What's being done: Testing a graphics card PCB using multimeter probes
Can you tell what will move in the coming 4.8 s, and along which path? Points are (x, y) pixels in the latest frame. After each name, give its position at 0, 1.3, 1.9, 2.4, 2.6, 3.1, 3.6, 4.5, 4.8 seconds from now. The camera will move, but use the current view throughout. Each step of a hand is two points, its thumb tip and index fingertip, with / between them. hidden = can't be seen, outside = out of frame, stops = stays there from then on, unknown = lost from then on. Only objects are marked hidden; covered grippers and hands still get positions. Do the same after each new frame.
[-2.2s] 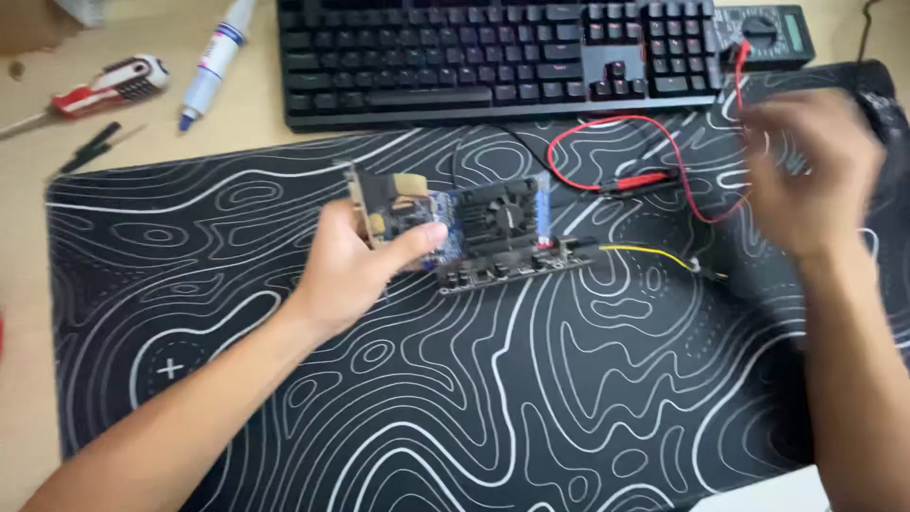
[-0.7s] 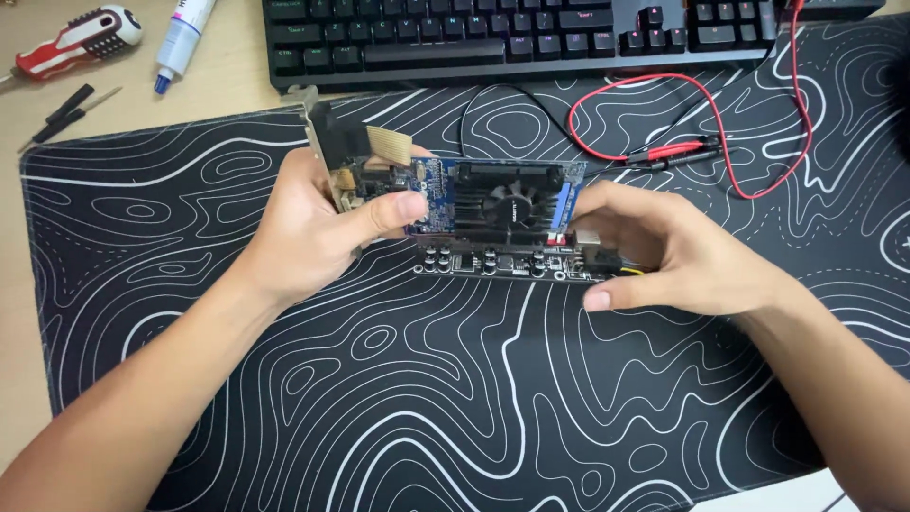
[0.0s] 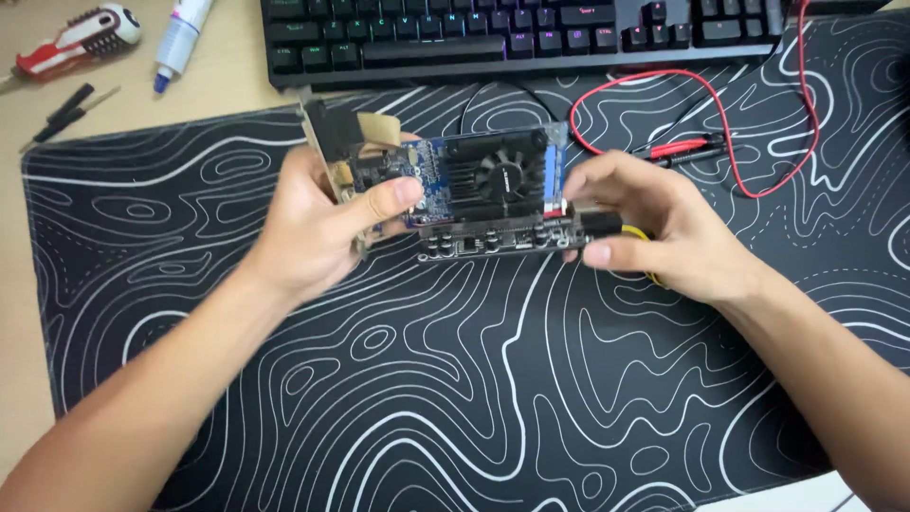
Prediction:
blue graphics card with black fan: (441, 181) (525, 271) (492, 305) (495, 308) (488, 314) (491, 305) (485, 296) (487, 325) (508, 336)
PCIe riser board with power cable: (500, 239) (614, 229) (565, 265) (564, 270) (587, 279) (588, 265) (594, 251) (573, 200) (519, 194)
left hand: (415, 189)/(409, 144) (457, 311)/(506, 232) (507, 280)/(513, 247) (507, 281)/(512, 247) (502, 288)/(511, 256) (503, 278)/(505, 248) (491, 265)/(495, 236) (489, 320)/(515, 266) (510, 320)/(507, 261)
right hand: (582, 254)/(566, 202) (614, 203)/(576, 190) (562, 249)/(533, 217) (561, 246)/(530, 228) (570, 243)/(536, 246) (577, 234)/(535, 213) (594, 228)/(555, 200) (588, 217)/(618, 257) (545, 173)/(542, 216)

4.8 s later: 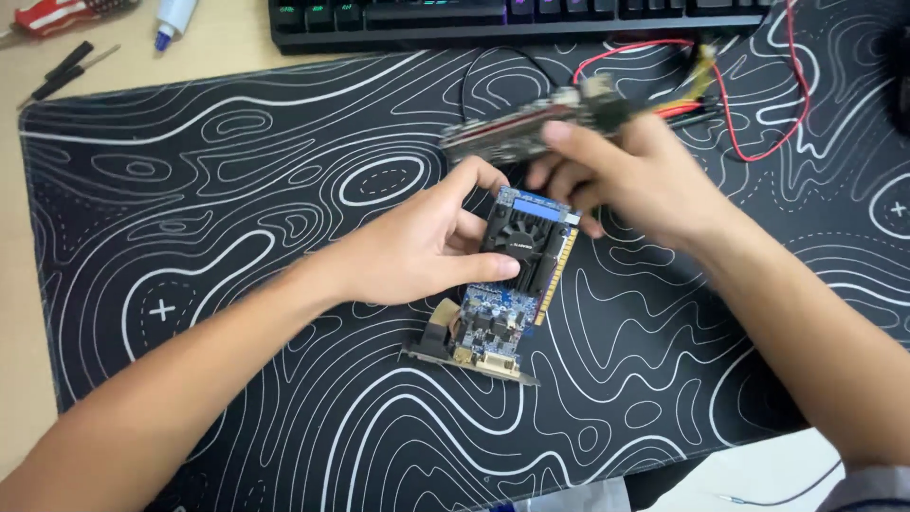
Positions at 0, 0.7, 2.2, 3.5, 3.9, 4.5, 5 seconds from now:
blue graphics card with black fan: (509, 284) (519, 298) (547, 264) stops
PCIe riser board with power cable: (523, 129) (303, 151) stops
red multimeter probe: (678, 110) (678, 110) (666, 119) (775, 47) (673, 150) (596, 215) (582, 226)
black multimeter probe: (688, 119) (688, 119) (688, 119) (359, 18) (463, 223) (484, 257) (489, 245)
left hand: (511, 268)/(507, 214) (510, 359)/(540, 229) (552, 181)/(555, 148) outside (476, 247)/(483, 238) (491, 262)/(492, 252) (496, 260)/(493, 243)
right hand: (545, 127)/(541, 173) (601, 27)/(623, 63) (655, 143)/(661, 96) (771, 63)/(785, 9) (648, 184)/(647, 161) (590, 227)/(582, 206) (580, 238)/(568, 220)

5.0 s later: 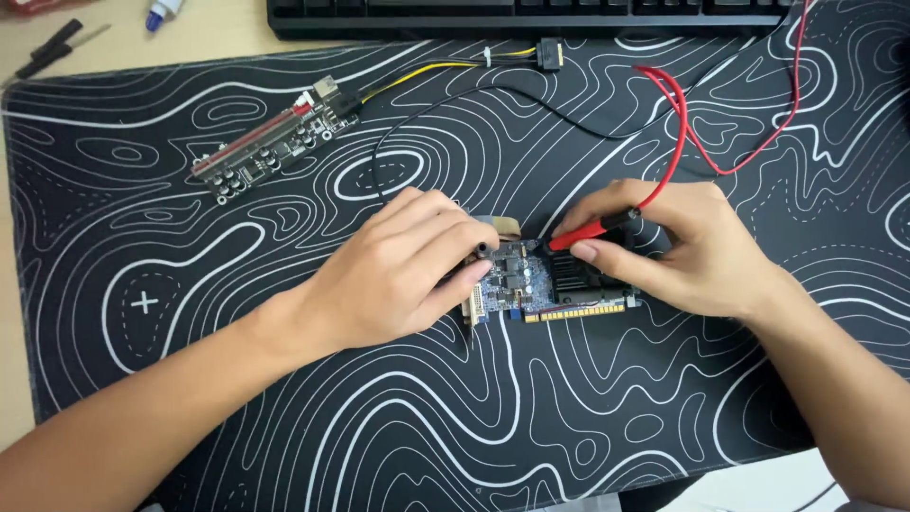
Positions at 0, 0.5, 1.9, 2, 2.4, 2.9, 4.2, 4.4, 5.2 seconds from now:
red multimeter probe: (582, 235) (582, 243) (584, 247) (586, 244) (581, 235) (577, 235) (578, 237) (578, 237) (605, 208)
black multimeter probe: (482, 252) (472, 235) (435, 244) (437, 240) (428, 215) (410, 221) (409, 219) (409, 219) (409, 193)
left hand: (489, 267)/(487, 249) (478, 264)/(473, 253) (456, 249)/(458, 237) (457, 243)/(460, 231) (452, 218)/(448, 214) (443, 221)/(440, 218) (440, 223)/(440, 215) (442, 223)/(441, 215) (446, 207)/(445, 192)
right hand: (579, 248)/(567, 228) (580, 257)/(565, 237) (580, 268)/(573, 241) (577, 264)/(575, 240) (571, 249)/(574, 228) (570, 245)/(569, 227) (569, 240)/(563, 226) (568, 243)/(563, 226) (590, 218)/(585, 195)

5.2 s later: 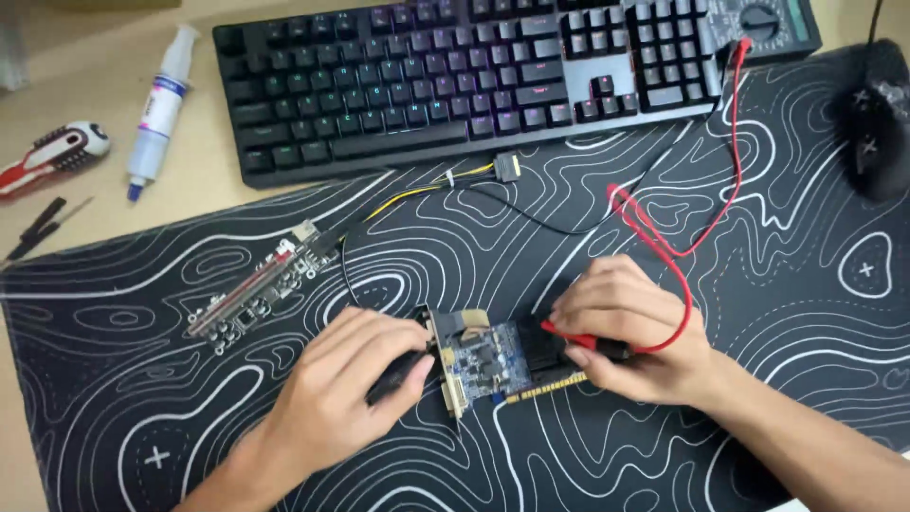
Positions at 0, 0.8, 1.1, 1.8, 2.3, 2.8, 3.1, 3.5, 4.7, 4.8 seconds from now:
red multimeter probe: (576, 338) (564, 291) (552, 275) (532, 281) (534, 275) (536, 261) (546, 269) (542, 275) (538, 292) (538, 290)
black multimeter probe: (395, 375) (395, 363) (400, 354) (403, 336) (403, 331) (399, 327) (391, 349) (397, 343) (387, 365) (385, 365)
left hand: (431, 362)/(429, 346) (430, 360)/(436, 338) (437, 360)/(436, 339) (443, 338)/(440, 297) (444, 342)/(439, 296) (442, 342)/(441, 295) (436, 352)/(439, 292) (442, 356)/(445, 300) (441, 368)/(427, 364) (442, 370)/(431, 360)
right hand: (564, 349)/(556, 327) (579, 270)/(564, 272) (548, 257)/(541, 259) (514, 264)/(524, 267) (515, 256)/(526, 263) (516, 293)/(522, 271) (531, 306)/(534, 272) (525, 312)/(535, 292) (527, 330)/(535, 317) (530, 330)/(536, 320)

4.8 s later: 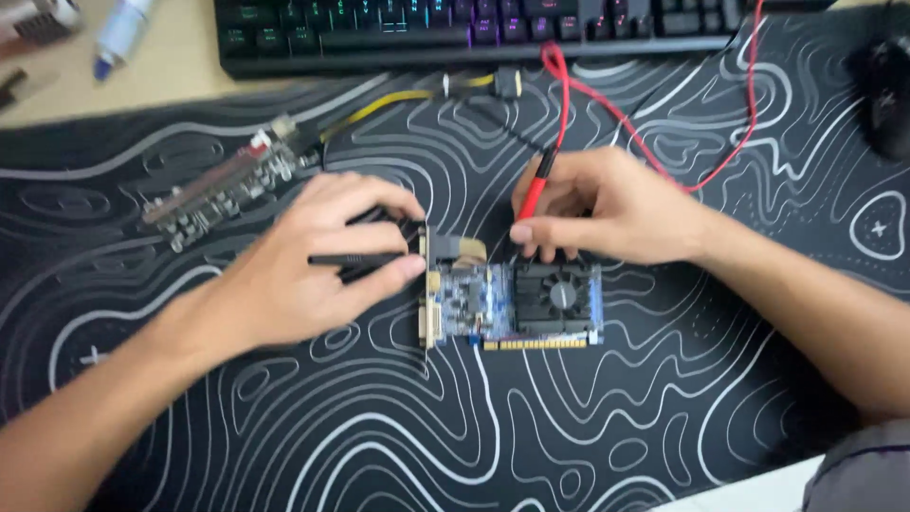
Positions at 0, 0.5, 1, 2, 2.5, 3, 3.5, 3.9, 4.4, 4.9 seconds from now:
black multimeter probe: (355, 260) (354, 260) (355, 258) (354, 259) (352, 259) (353, 259) (337, 322) (275, 475) (282, 342) (310, 255)
left hand: (418, 269)/(408, 264) (418, 266)/(406, 271) (418, 270)/(404, 272) (419, 271)/(403, 274) (418, 270)/(402, 275) (419, 266)/(400, 272) (376, 331)/(354, 271) (305, 471)/(305, 464) (272, 341)/(252, 375) (316, 259)/(284, 304)

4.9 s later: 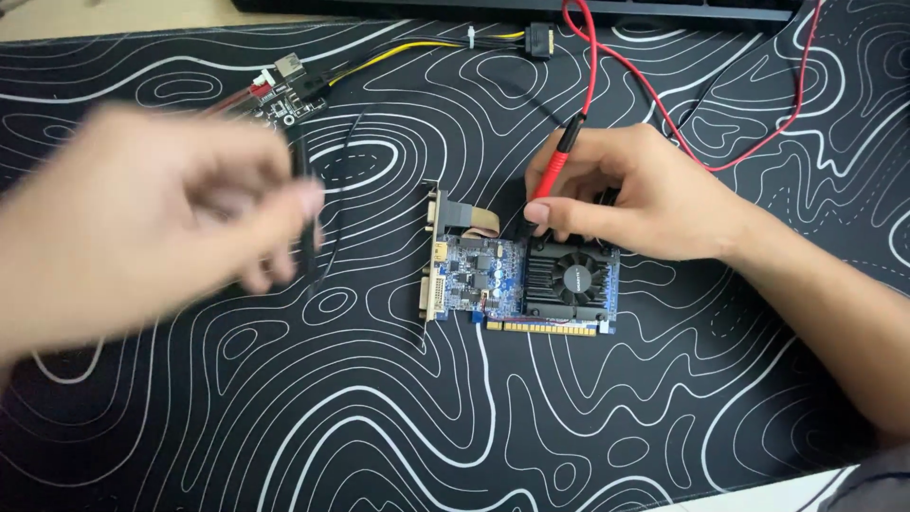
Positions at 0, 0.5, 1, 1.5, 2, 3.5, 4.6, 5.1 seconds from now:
red multimeter probe: (550, 175) (592, 123) (579, 153) (563, 184) (552, 185) (557, 194) (560, 190) (557, 186)
black multimeter probe: (306, 206) (330, 190) (354, 174) (373, 226) (373, 238) (332, 239) (374, 219) (375, 220)
left hand: (313, 212)/(274, 256) (151, 80)/(141, 99) (398, 218)/(406, 197) (413, 234)/(421, 214) (411, 232)/(423, 222) (386, 247)/(398, 228) (382, 223)/(405, 219) (376, 216)/(408, 217)
right hand: (531, 217)/(537, 206) (569, 160)/(575, 160) (556, 192)/(556, 183) (542, 216)/(538, 210) (531, 216)/(535, 210) (534, 232)/(527, 219) stops

